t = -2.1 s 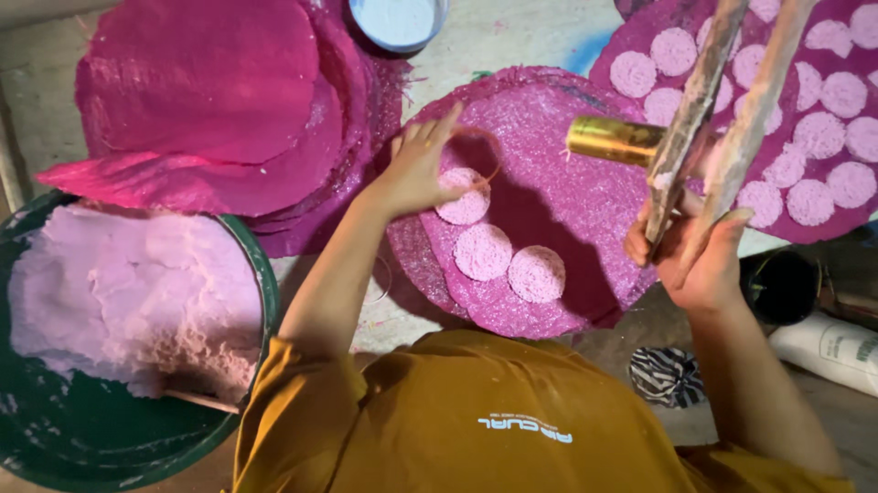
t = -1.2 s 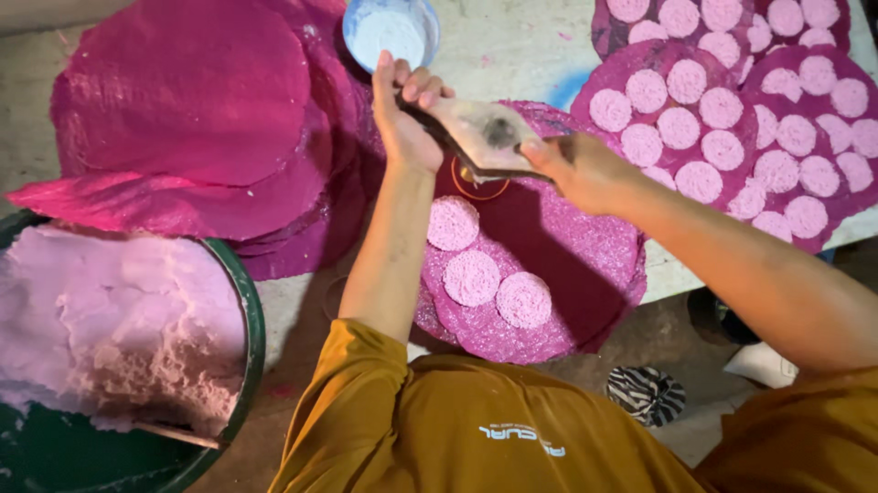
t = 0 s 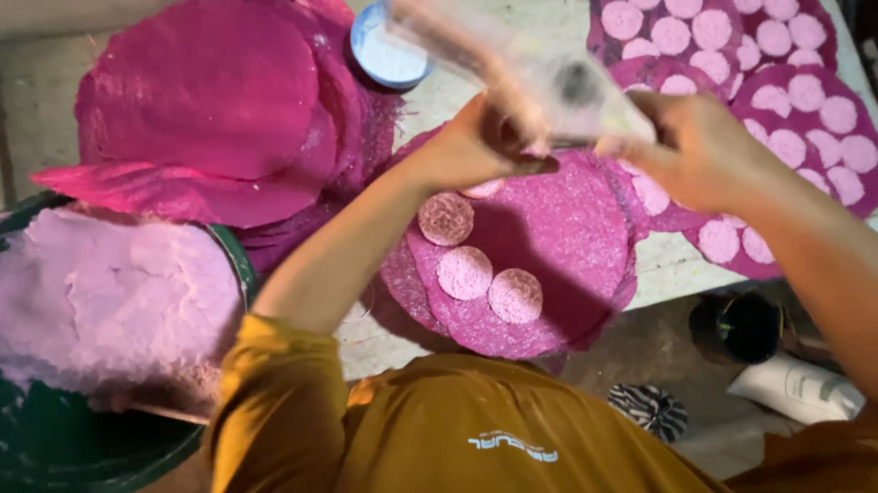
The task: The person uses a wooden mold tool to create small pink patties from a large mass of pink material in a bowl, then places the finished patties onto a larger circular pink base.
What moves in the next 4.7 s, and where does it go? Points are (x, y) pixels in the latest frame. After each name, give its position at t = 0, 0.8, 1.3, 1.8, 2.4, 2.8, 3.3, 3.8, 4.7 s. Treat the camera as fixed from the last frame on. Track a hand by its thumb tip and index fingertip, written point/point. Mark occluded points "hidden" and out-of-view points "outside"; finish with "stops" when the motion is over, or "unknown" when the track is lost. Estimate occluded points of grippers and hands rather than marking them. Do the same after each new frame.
wooden press half with brass cylinder: (521, 134) (339, 478) outside outside outside outside outside outside outside
wooden press half with white plunger: (562, 85) outside outside outside outside outside outside outside outside
long wooden spatula stick: (167, 412) (167, 412) (167, 412) (153, 364) (90, 322) (70, 222) (80, 297) outside outside
left hand: (547, 157)/(545, 113) (344, 489)/(351, 444) outside outside outside outside outside outside (7, 413)/outside
right hand: (599, 159)/(608, 132) outside/(490, 471) (184, 233)/(163, 194) (139, 366)/(175, 358) (99, 318)/(75, 296) (115, 226)/(95, 194) (101, 286)/(63, 257) (34, 361)/outside outside

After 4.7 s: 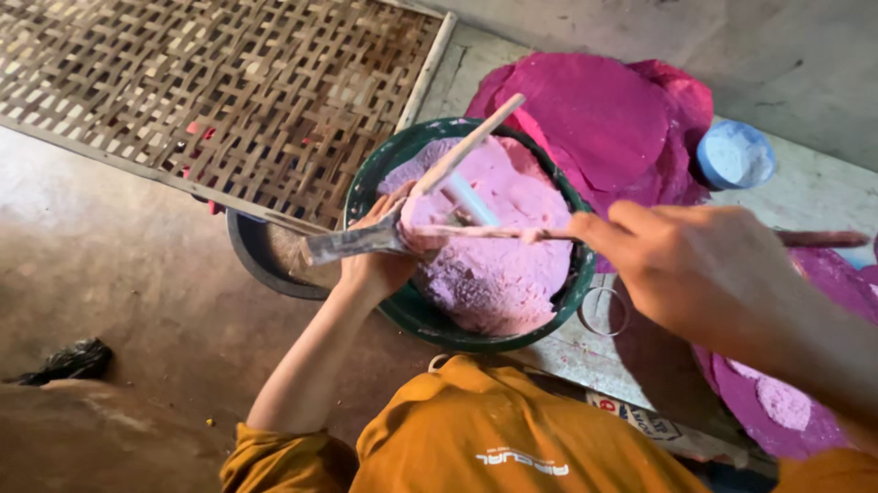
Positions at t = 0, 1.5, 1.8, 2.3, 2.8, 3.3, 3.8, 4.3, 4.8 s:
wooden press half with brass cylinder: (398, 233) (419, 227) (388, 203) (420, 191) (433, 205) (660, 330) (785, 345) (809, 300) (779, 286)
wooden press half with white plunger: (442, 167) (471, 161) (413, 115) (424, 100) (490, 118) outside (861, 358) (872, 295) (823, 281)
long wooden spatula stick: (645, 236) (557, 219) (524, 197) (503, 227) (489, 311) stops
left hand: (445, 242)/(422, 191) (463, 211)/(442, 161) (423, 184)/(398, 146) (440, 191)/(424, 155) (458, 228)/(461, 211) (668, 367)/(696, 350) (798, 388)/(812, 379) (809, 184)/(832, 210) (763, 189)/(775, 201)
right hand: (612, 256)/(570, 233) (481, 230)/(469, 206) (546, 227)/(522, 192) (513, 252)/(505, 219) (542, 311)/(521, 263) (848, 399)/outside (871, 392)/(868, 318) outside/(826, 363) (843, 316)/(815, 358)

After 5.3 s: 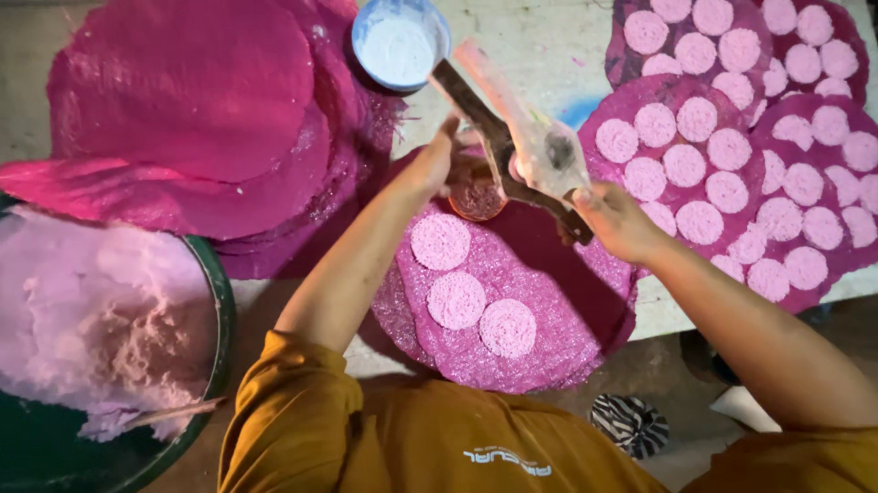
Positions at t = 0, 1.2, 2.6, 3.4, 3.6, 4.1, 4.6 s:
wooden press half with brass cylinder: (505, 167) (686, 241) (655, 247) (486, 198) (499, 200) (487, 188) (495, 178)
wooden press half with white plunger: (549, 151) (753, 278) (716, 281) (515, 167) (533, 171) (514, 159) (520, 148)
round magenta mesh mat: (519, 271) (522, 254) (527, 246) stops
left hand: (450, 117)/(486, 139) (401, 216)/(394, 192) (481, 189)/(485, 128) (387, 78)/(414, 97) (423, 94)/(438, 112) (406, 64)/(420, 85) (422, 58)/(430, 74)
right hand: (580, 192)/(562, 222) (714, 347)/(652, 275) (686, 327)/(639, 274) (547, 191)/(559, 240) (564, 194)/(583, 243) (542, 186)/(548, 219) (552, 171)/(557, 200)

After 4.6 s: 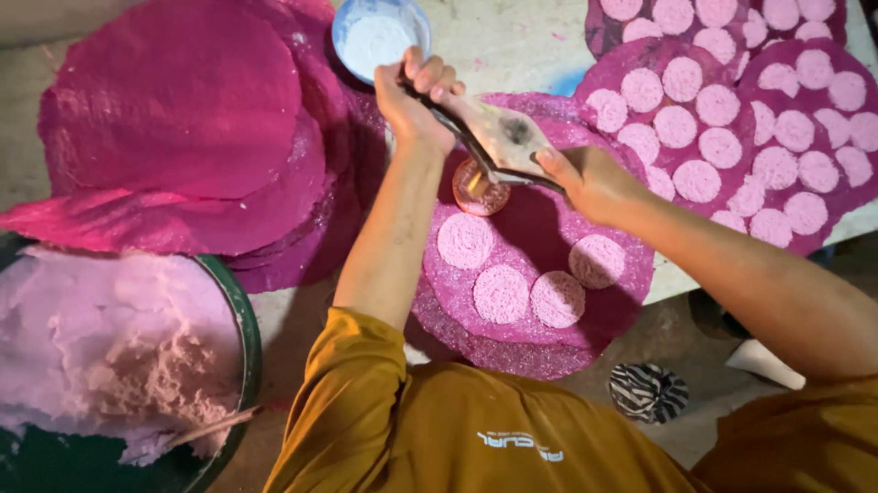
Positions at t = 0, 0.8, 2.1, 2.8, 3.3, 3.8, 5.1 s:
wooden press half with brass cylinder: (487, 167) (633, 159) outside outside outside outside outside
wooden press half with white plunger: (508, 134) (686, 153) outside outside outside outside outside
long wooden spatula stick: (213, 427) (213, 427) (213, 427) (213, 427) (213, 427) (185, 357) (20, 461)
left hand: (401, 60)/(411, 74) (497, 204)/(464, 126) (377, 490)/(383, 462) outside outside outside outside
right hand: (542, 153)/(552, 181) (697, 224)/(618, 217) outside outside (140, 421)/(92, 362) (187, 382)/(183, 374) (37, 472)/(48, 447)

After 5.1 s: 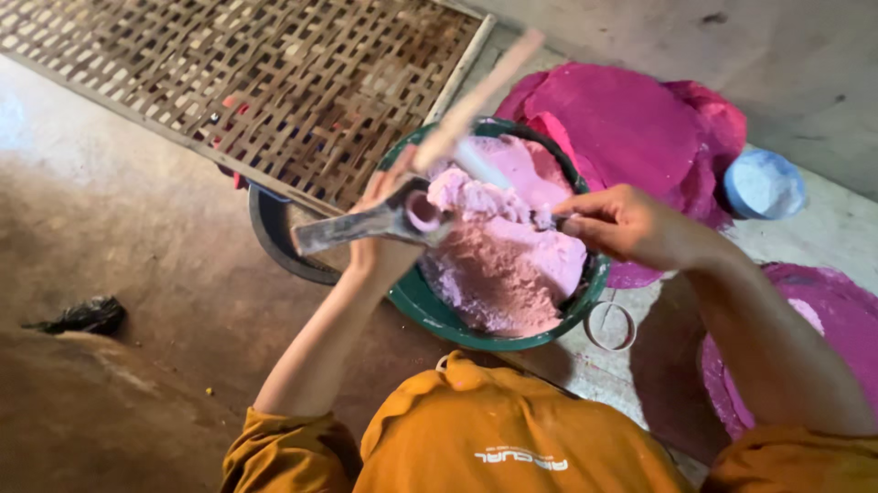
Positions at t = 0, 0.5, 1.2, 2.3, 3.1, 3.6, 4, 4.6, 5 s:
wooden press half with brass cylinder: (414, 214) (458, 230) (431, 225) (429, 216) (418, 190) (414, 176) (474, 229) (708, 393) (808, 427)
wooden press half with white plunger: (446, 137) (509, 183) (487, 160) (497, 150) (451, 106) (430, 100) (556, 143) (865, 477) outside
long wooden spatula stick: (569, 219) (610, 234) (689, 202) (686, 195) (499, 235) (500, 252) (515, 314) stops
left hand: (452, 217)/(418, 190) (490, 233)/(476, 200) (451, 219)/(454, 182) (452, 222)/(451, 179) (445, 187)/(430, 154) (437, 186)/(396, 132) (485, 265)/(490, 232) (745, 432)/(729, 404) (816, 482)/(813, 461)
right hand: (565, 230)/(545, 227) (535, 251)/(531, 244) (620, 229)/(607, 225) (616, 216)/(597, 208) (504, 257)/(490, 217) (506, 274)/(499, 251) (603, 233)/(616, 174) (837, 487)/outside outside

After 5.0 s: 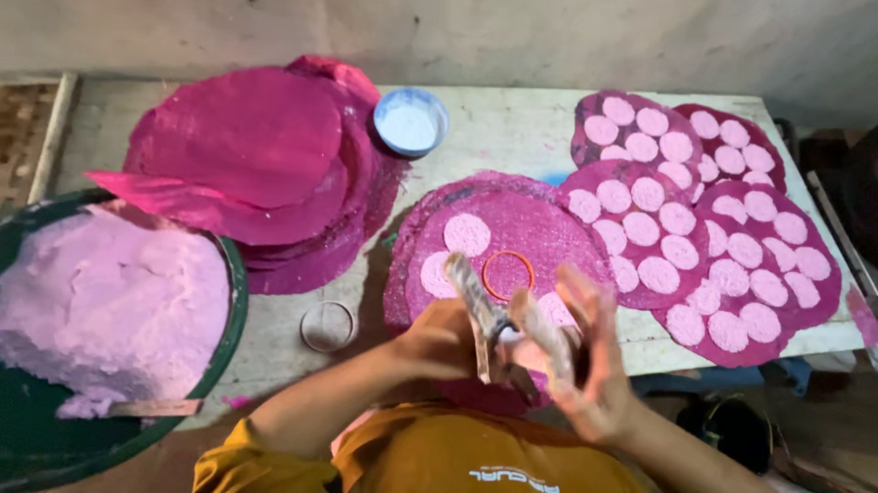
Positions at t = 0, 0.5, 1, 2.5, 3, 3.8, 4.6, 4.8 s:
wooden press half with brass cylinder: (486, 322) (595, 283) (590, 278) (475, 264) (483, 248) (485, 257) (613, 246) (638, 257)
wooden press half with white plunger: (549, 349) (666, 324) (663, 309) (504, 245) (513, 235) (513, 237) (672, 256) (693, 265)
orange plastic ring: (508, 275) (508, 275) (504, 255) (471, 261) (471, 261) (471, 261) (501, 252) (523, 232)
left hand: (501, 371)/(503, 349) (428, 205)/(417, 194) (469, 272)/(490, 254) (406, 183)/(427, 183) (423, 164)/(443, 169) (419, 169)/(445, 173) (502, 296)/(488, 221) (520, 271)/(513, 200)
right hand: (561, 390)/(602, 291) (607, 395)/(604, 322) (611, 370)/(582, 316) (544, 268)/(541, 304) (543, 257)/(554, 293) (541, 259)/(546, 299) (676, 314)/(618, 275) (694, 326)/(645, 273)

